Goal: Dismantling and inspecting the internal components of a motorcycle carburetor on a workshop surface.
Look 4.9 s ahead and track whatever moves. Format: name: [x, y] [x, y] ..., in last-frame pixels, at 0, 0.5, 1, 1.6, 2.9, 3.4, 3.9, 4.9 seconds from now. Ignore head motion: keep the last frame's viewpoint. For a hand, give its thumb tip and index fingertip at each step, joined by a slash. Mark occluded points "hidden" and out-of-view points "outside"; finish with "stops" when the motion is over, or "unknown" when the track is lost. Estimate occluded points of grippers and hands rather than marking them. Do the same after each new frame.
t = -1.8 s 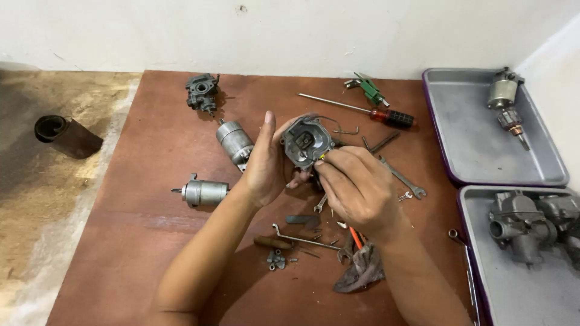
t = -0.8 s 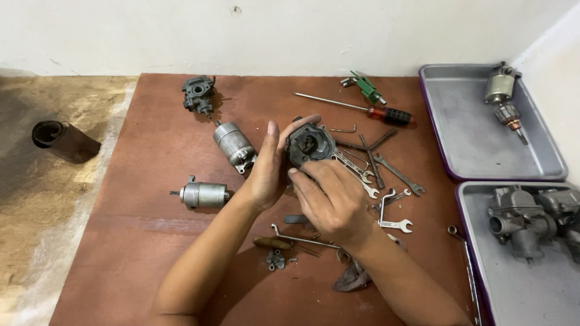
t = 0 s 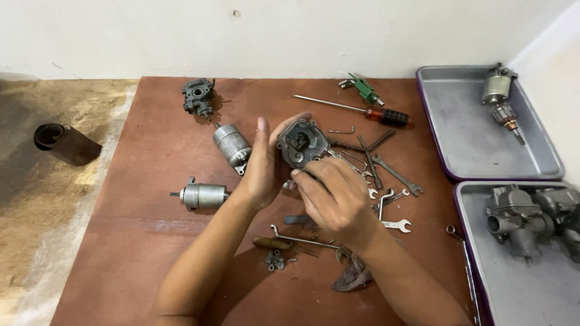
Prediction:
gray metal carburetor float bowl: [303, 145] [302, 158] [305, 155] [308, 160] [309, 164] stops
thin black rubber gasket: [304, 143] [319, 135] [308, 156] [311, 159] [310, 161] [311, 159] [323, 144] [318, 147]
left hand: [258, 117]/[309, 116] [278, 126]/[313, 131] [269, 128]/[312, 133] [281, 134]/[316, 134] [278, 136]/[320, 134] [278, 134]/[317, 132] [295, 145]/[317, 134] [313, 174]/[318, 130]
right hand: [299, 177]/[298, 170] [308, 168]/[311, 165] [300, 186]/[301, 179] [298, 190]/[300, 183] [334, 154]/[335, 148] [341, 149]/[344, 151] [346, 147]/[344, 139] [324, 163]/[325, 154]

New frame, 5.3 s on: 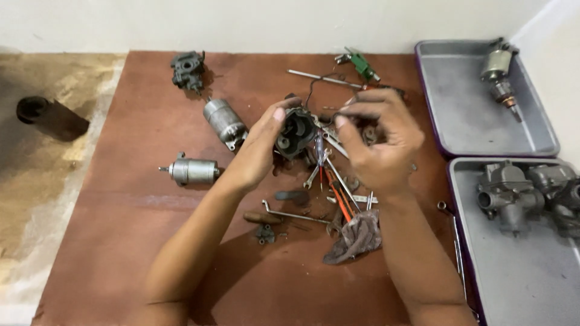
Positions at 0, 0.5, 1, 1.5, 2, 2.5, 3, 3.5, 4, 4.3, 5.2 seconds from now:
gray metal carburetor float bowl: [293, 132] [296, 172] [294, 179] [301, 180] [289, 136] [292, 137] [291, 139] [306, 150] [308, 153] [310, 157] [310, 158]
thin black rubber gasket: [331, 98] [338, 93] [335, 95] [331, 96] [313, 122] [294, 137] [291, 136] [304, 144] [308, 149] [310, 155] [310, 155]
left hand: [279, 110]/[299, 101] [303, 152]/[303, 158] [299, 161]/[299, 159] [308, 166]/[304, 165] [262, 117]/[292, 125] [248, 111]/[296, 119] [289, 134]/[295, 121] [300, 139]/[311, 128] [299, 138]/[314, 133] [294, 136]/[319, 132] [300, 136]/[307, 141]
right hand: [344, 116]/[347, 112] [349, 115]/[355, 108] [345, 115]/[350, 113] [337, 120]/[342, 111] [316, 145]/[318, 131] [306, 159]/[303, 146] [310, 157]/[307, 141] [317, 139]/[318, 124] [323, 135]/[320, 128] [325, 140]/[325, 136] [316, 145]/[319, 142]

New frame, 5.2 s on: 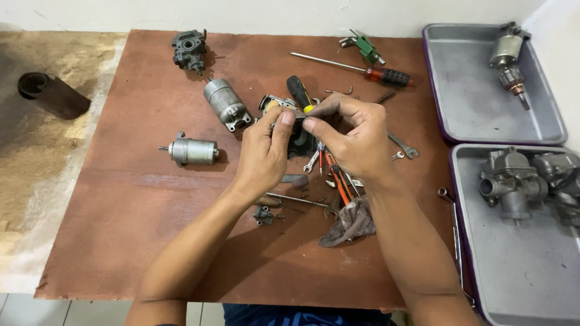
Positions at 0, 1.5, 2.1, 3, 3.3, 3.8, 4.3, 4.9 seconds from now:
gray metal carburetor float bowl: [300, 136] [286, 121] [285, 120] [285, 119] [283, 116] [287, 121] [291, 122] [291, 128]
thin black rubber gasket: [300, 133] [286, 121] [285, 119] [285, 118] [283, 115] [287, 120] [291, 121] [291, 125]
left hand: [290, 113]/[298, 119] [261, 98]/[294, 100] [241, 88]/[289, 90] [308, 152]/[288, 80] [307, 142]/[288, 85] [310, 139]/[299, 101] [318, 136]/[304, 102] [286, 103]/[299, 100]
right hand: [306, 123]/[309, 119] [292, 137]/[298, 104] [319, 108]/[306, 102] [312, 109]/[299, 104] [309, 111]/[298, 103] [306, 111]/[301, 109] [308, 111]/[305, 112] [302, 116]/[299, 110]

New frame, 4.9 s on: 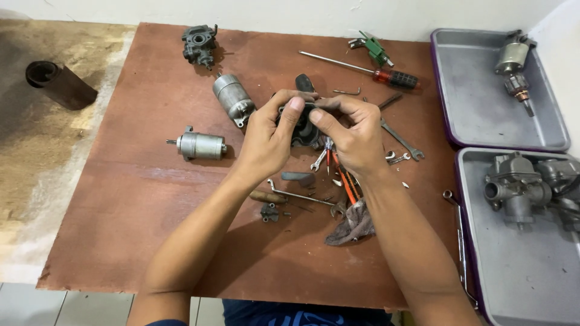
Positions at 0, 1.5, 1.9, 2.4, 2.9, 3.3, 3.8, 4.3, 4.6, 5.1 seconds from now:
gray metal carburetor float bowl: [303, 125] [296, 111] [295, 110] [292, 108] [293, 107] [296, 105] [298, 108] [300, 109] [299, 109] [305, 117]
thin black rubber gasket: [303, 122] [296, 110] [295, 109] [292, 108] [293, 107] [296, 105] [298, 108] [300, 109] [299, 109] [305, 117]
left hand: [300, 100]/[311, 98] [278, 92]/[299, 87] [270, 88]/[298, 86] [261, 84]/[288, 75] [255, 78]/[294, 70] [284, 127]/[294, 67] [292, 136]/[299, 72] [292, 137]/[301, 74] [307, 124]/[300, 74] [311, 129]/[308, 78]
right hand: [314, 114]/[311, 108] [303, 110]/[299, 92] [293, 127]/[295, 92] [310, 123]/[297, 90] [320, 121]/[304, 88] [323, 118]/[305, 91] [313, 128]/[305, 92] [307, 128]/[306, 93] [319, 124]/[308, 97] [325, 106]/[317, 109]

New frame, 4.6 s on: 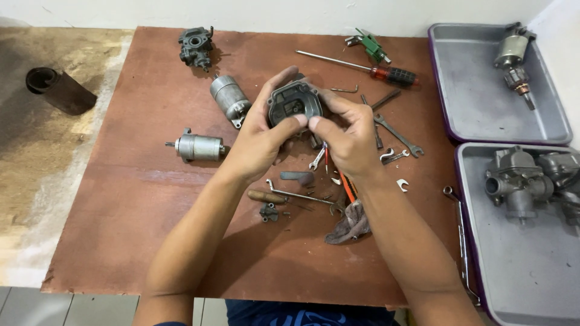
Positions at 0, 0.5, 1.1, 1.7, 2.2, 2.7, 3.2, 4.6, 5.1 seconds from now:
gray metal carburetor float bowl: [294, 106] [300, 113] [303, 120] [302, 123] [301, 123] [275, 106] [230, 65] [227, 57] [234, 62]
thin black rubber gasket: [294, 106] [300, 113] [303, 120] [302, 123] [301, 122] [275, 106] [230, 65] [227, 57] [234, 62]
carburetor body with yellow floats: hidden hidden hidden hidden hidden [289, 119] [288, 109] [270, 114] [269, 110]
left hand: [302, 121]/[294, 70] [306, 125]/[303, 74] [293, 101]/[307, 80] [292, 98]/[310, 93] [301, 101]/[313, 96] [265, 78]/[285, 71] [205, 29]/[235, 35] [181, 19]/[242, 42] [189, 25]/[247, 49]
right hand: [314, 121]/[302, 93] [320, 102]/[312, 105] [327, 103]/[312, 100] [319, 110]/[308, 108] [317, 110]/[307, 102] [350, 86]/[332, 77] [291, 134]/[302, 92] [301, 146]/[296, 121] [301, 150]/[294, 136]

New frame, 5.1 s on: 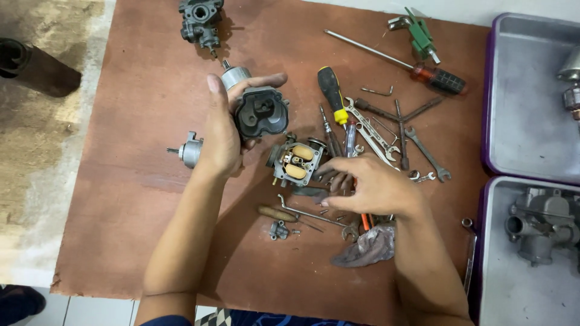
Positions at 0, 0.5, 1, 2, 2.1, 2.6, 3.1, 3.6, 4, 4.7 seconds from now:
gray metal carburetor float bowl: [262, 112] [264, 116] [280, 126] [277, 125] [273, 123] [263, 117] [253, 111] [247, 108] [238, 105] [240, 106]
thin black rubber gasket: [262, 112] [264, 116] [280, 126] [277, 125] [273, 123] [263, 117] [253, 111] [247, 108] [238, 105] [240, 106]
carburetor body with yellow floats: [297, 162] [295, 165] [295, 165] [295, 165] [295, 165] [295, 165] [295, 165] [295, 165] [298, 173] [294, 188]
left hand: [208, 77]/[278, 81] [214, 81]/[281, 87] [239, 89]/[299, 99] [221, 88]/[299, 99] [216, 87]/[296, 97] [205, 86]/[285, 91] [187, 81]/[273, 84] [179, 78]/[266, 82] [165, 72]/[260, 78] [174, 76]/[261, 79]
right hand: [326, 205]/[319, 177] [339, 189]/[330, 165] [338, 164]/[336, 146] [344, 156]/[340, 134] [344, 156]/[341, 134] [341, 158]/[338, 138] [334, 163]/[332, 141] [316, 196]/[321, 134] [306, 201]/[308, 144] [303, 218]/[298, 161]

